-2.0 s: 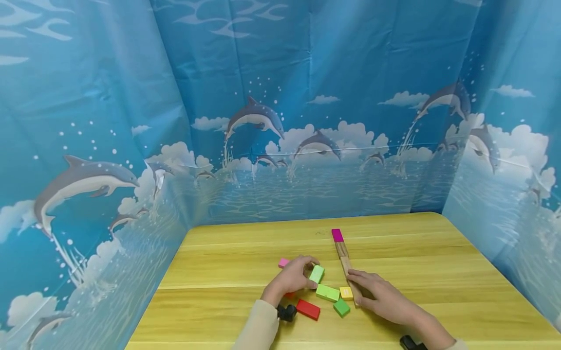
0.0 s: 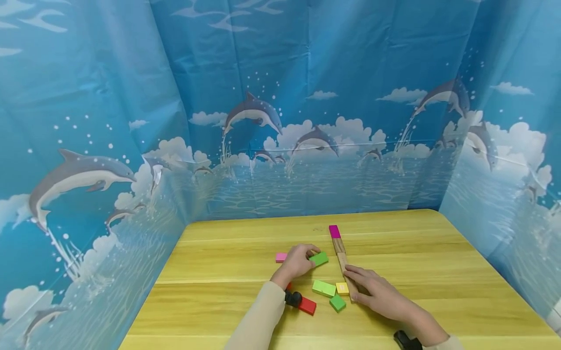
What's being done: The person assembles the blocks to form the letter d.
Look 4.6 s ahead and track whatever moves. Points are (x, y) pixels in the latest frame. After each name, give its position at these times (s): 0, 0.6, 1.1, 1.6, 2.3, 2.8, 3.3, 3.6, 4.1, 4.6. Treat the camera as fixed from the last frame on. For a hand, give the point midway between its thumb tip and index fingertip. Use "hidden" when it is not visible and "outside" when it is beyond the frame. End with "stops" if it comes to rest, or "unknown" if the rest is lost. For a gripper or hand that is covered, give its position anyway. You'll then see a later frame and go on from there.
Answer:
left hand: (327, 258) (326, 253) (331, 254) (333, 253) (334, 253) (334, 253) (329, 253) (325, 252) (311, 249) (296, 248)

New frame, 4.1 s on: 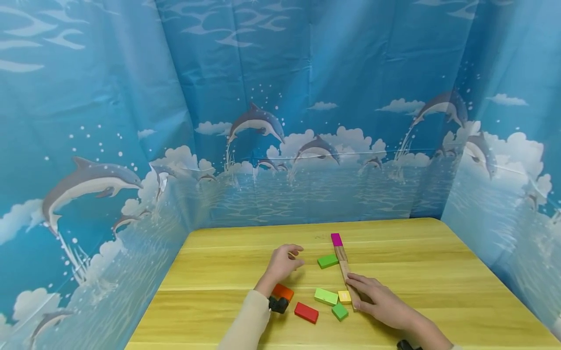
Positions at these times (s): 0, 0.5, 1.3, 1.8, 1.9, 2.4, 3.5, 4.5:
light pink block: (285, 264) (285, 264) (286, 264) (287, 266) (286, 266) (287, 269) (295, 268) (306, 270)
left hand: (313, 256) (298, 255) (296, 263) (296, 266) (296, 266) (295, 267) (302, 266) (314, 268)

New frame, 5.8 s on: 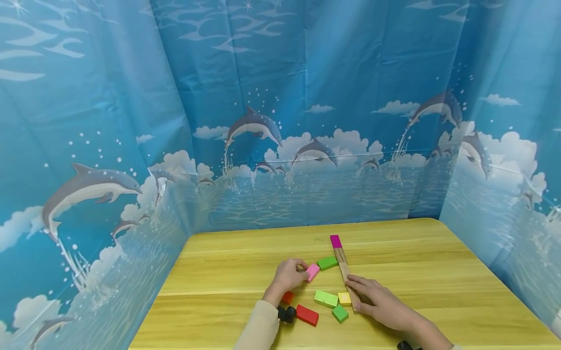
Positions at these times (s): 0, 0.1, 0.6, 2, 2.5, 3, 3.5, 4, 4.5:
left hand: (318, 272) (319, 272) (319, 272) (310, 272) (302, 281) (295, 285) (292, 287) (295, 290) (295, 292)

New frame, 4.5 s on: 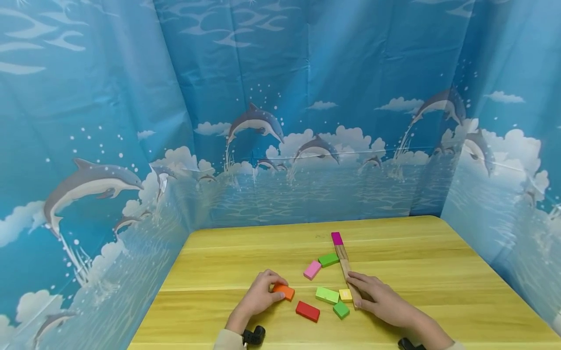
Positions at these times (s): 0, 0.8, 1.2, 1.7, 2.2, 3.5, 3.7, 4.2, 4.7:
orange block: (284, 292) (282, 294) (282, 296) (285, 293) (288, 291) (298, 286) (300, 286) (304, 286) (305, 287)
left hand: (296, 289) (294, 293) (294, 293) (298, 288) (300, 286) (308, 281) (311, 280) (313, 281) (315, 282)

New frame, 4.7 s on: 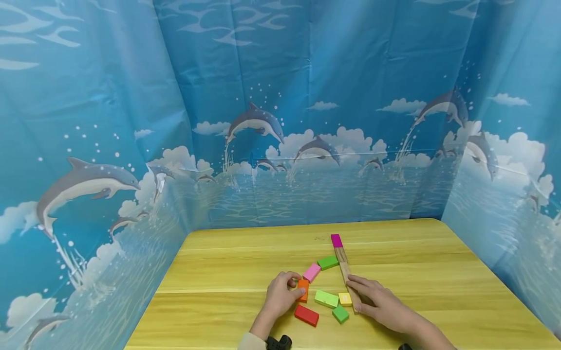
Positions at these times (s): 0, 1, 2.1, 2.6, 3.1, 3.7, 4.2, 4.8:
left hand: (313, 285) (305, 287) (300, 299) (299, 299) (298, 301) (299, 300) (300, 300) (310, 299)

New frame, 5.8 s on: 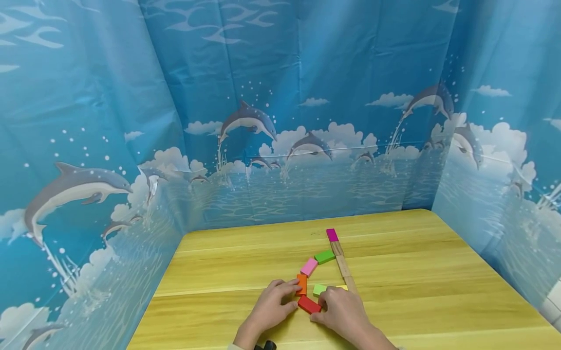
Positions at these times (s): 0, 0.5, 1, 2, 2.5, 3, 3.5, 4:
lime green block: (319, 290) (319, 290) (319, 290) (322, 293) (323, 295) (328, 297) (335, 307) (336, 313)
small green block: (338, 306) (338, 306) (338, 306) (338, 306) (338, 306) (344, 309) (352, 318) (356, 323)
right hand: (324, 314) (329, 293) (330, 279) (327, 294) (327, 290) (329, 293) (334, 301) (335, 308)

